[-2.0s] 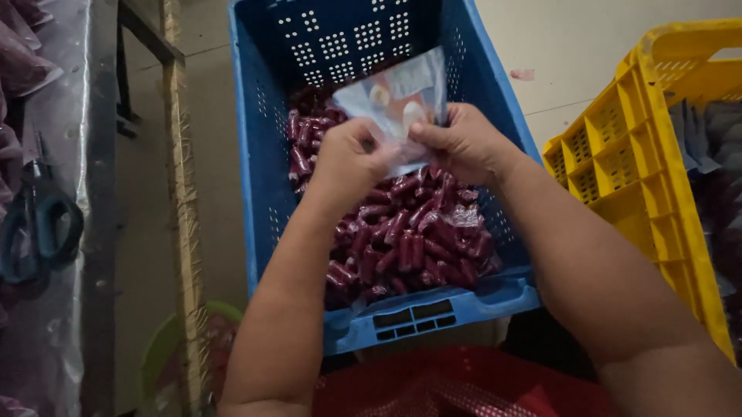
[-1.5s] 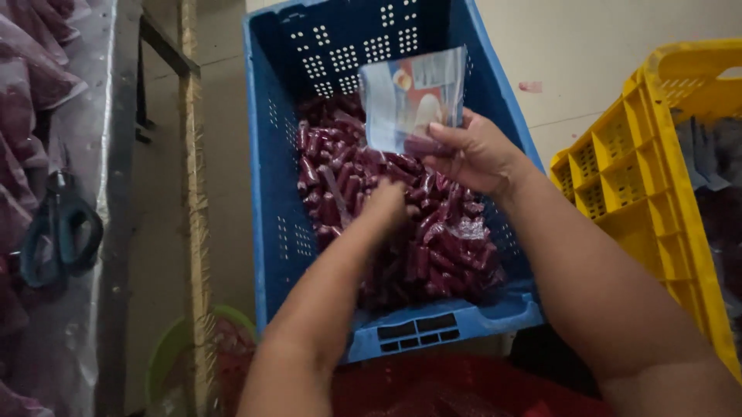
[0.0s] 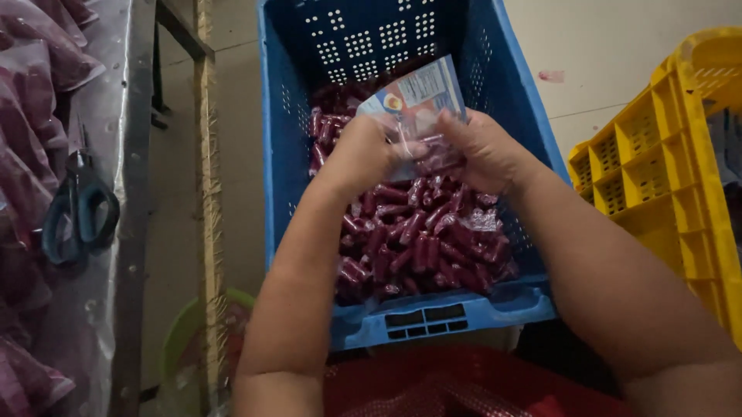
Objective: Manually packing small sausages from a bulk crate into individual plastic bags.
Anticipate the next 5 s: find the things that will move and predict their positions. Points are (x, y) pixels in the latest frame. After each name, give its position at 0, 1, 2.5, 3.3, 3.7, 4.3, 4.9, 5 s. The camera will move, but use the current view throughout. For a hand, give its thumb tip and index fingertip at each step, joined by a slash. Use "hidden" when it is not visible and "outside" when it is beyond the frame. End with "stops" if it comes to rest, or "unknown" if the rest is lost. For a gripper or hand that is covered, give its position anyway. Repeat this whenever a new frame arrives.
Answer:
printed clear plastic bag: (417, 116) (428, 103) (423, 110) (468, 75) (456, 86) (446, 93) (448, 89) (438, 96)
left hand: (434, 155)/(420, 151) (401, 193)/(399, 189) (428, 128)/(412, 120) (360, 107)/(374, 103) (369, 168)/(356, 163) (377, 82)/(371, 60) (392, 81)/(381, 54) (391, 82)/(380, 56)
right hand: (435, 109)/(428, 117) (469, 86)/(445, 95) (446, 99)/(430, 107) (533, 45)/(462, 50) (514, 51)/(455, 70) (495, 57)/(451, 63) (468, 80)/(452, 64) (458, 93)/(443, 76)

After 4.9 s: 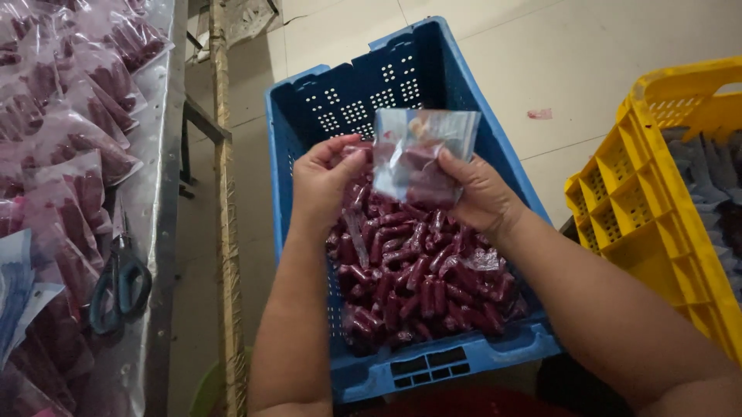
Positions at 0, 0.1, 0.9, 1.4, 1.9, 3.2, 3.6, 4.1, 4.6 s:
printed clear plastic bag: (422, 156) (415, 162) (416, 172) (421, 173) (446, 140) (427, 170) (426, 170) (415, 175) (411, 178)
small red sausage: (357, 151) (354, 153) (375, 162) hidden hidden hidden hidden hidden hidden
small red sausage: hidden hidden hidden hidden hidden (403, 158) (393, 165) (377, 167) (384, 176)
left hand: (372, 155)/(361, 134) (371, 155)/(361, 135) (397, 159)/(384, 164) (392, 152)/(394, 142) (370, 186)/(367, 178) (405, 160)/(392, 147) (403, 176)/(392, 156) (377, 188)/(365, 184) (371, 180)/(366, 180)
right hand: (437, 148)/(423, 135) (431, 159)/(418, 144) (439, 148)/(409, 151) (430, 160)/(411, 158) (482, 125)/(457, 118) (448, 139)/(416, 139) (445, 141)/(412, 148) (419, 167)/(410, 159) (426, 155)/(404, 158)

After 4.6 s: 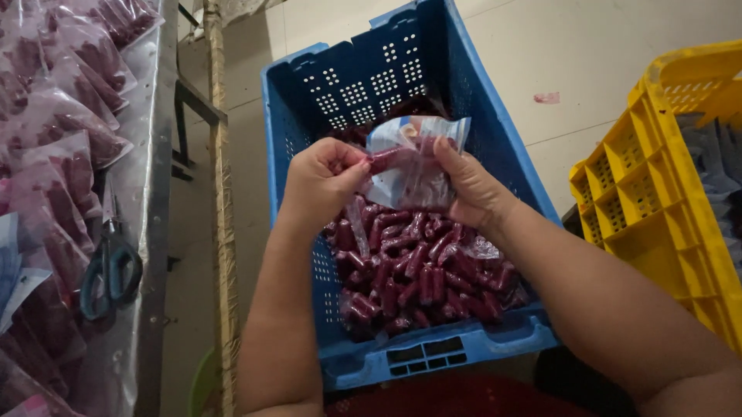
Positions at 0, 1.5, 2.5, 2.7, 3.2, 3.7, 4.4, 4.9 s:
printed clear plastic bag: (415, 162) (417, 169) (418, 155) (412, 154) (401, 170) (444, 132) (460, 123) (428, 160)
left hand: (373, 165)/(368, 165) (379, 157)/(381, 156) (395, 92)/(400, 88) (382, 89)/(374, 81) (391, 187)/(385, 176) (378, 140)/(378, 130) (352, 160)/(357, 159) (399, 178)/(387, 143)
right hand: (431, 139)/(408, 142) (414, 162)/(407, 146) (449, 140)/(399, 141) (445, 141)/(399, 138) (406, 170)/(393, 158) (445, 125)/(442, 95) (484, 96)/(451, 99) (447, 150)/(422, 141)

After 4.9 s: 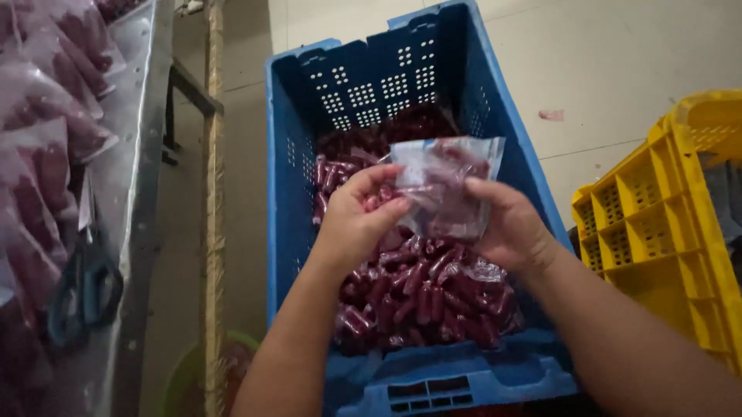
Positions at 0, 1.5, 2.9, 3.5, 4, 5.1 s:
left hand: (414, 204)/(403, 163) (435, 164)/(428, 170) outside outside outside outside
right hand: (466, 177)/(439, 163) (453, 147)/(440, 141) (436, 190)/(434, 180) (429, 209)/(425, 194) (427, 211)/(421, 201) (424, 212)/(415, 201)

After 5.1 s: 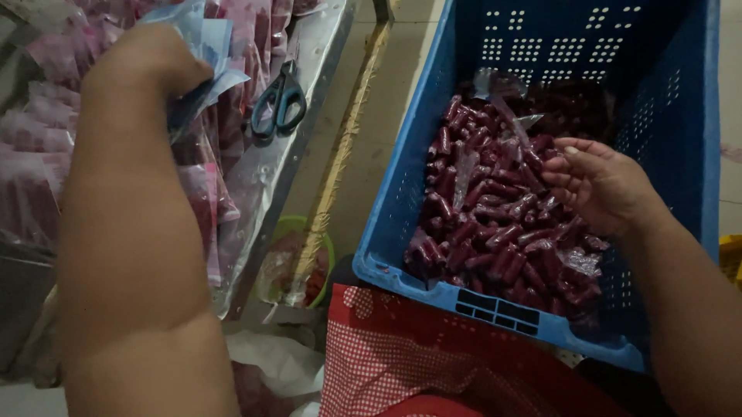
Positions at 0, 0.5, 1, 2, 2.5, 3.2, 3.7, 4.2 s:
printed clear plastic bag: hidden hidden hidden (491, 192) (565, 135) (632, 149) (613, 170) (594, 175)
small stack of blue printed bags: (191, 52) (187, 44) (294, 121) (474, 253) stops
left hand: (208, 70)/(180, 70) (180, 72)/(167, 60) unknown
right hand: (564, 150)/(556, 140) (592, 142)/(585, 131) (637, 125)/(633, 114) (531, 205)/(515, 176) (576, 137)/(586, 139) (657, 141)/(650, 127) (648, 152)/(629, 126) (614, 134)/(604, 127)

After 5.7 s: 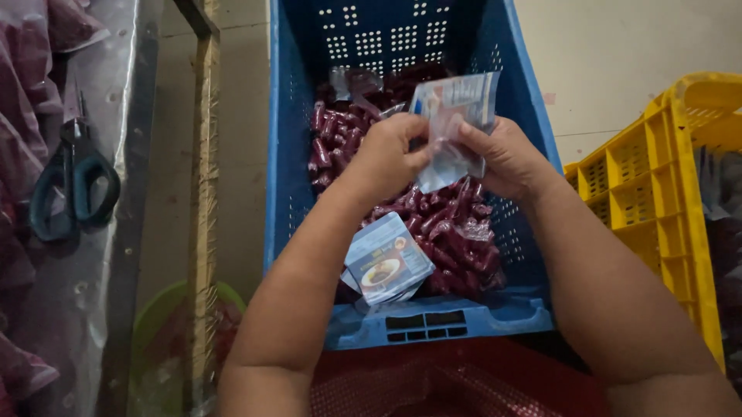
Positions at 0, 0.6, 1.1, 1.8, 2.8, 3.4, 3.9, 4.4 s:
printed clear plastic bag: (452, 127) (457, 123) (470, 110) (456, 114) (429, 138) (437, 140) (461, 116) (474, 94)
small red sausage: (441, 139) (442, 140) (464, 131) (454, 144) (434, 165) (442, 175) (459, 151) (463, 134)
left hand: (438, 152)/(431, 143) (436, 141)/(428, 145) (353, 116)/(332, 111) (371, 149)/(367, 154) (415, 149)/(401, 134) (423, 144)/(415, 142) (373, 138)/(381, 140) (367, 169)/(368, 161)
right hand: (447, 119)/(451, 125) (452, 127)/(453, 122) (473, 121)/(463, 105) (498, 90)/(449, 94) (444, 125)/(429, 127) (444, 122)/(435, 129) (492, 96)/(459, 90) (520, 82)/(468, 76)

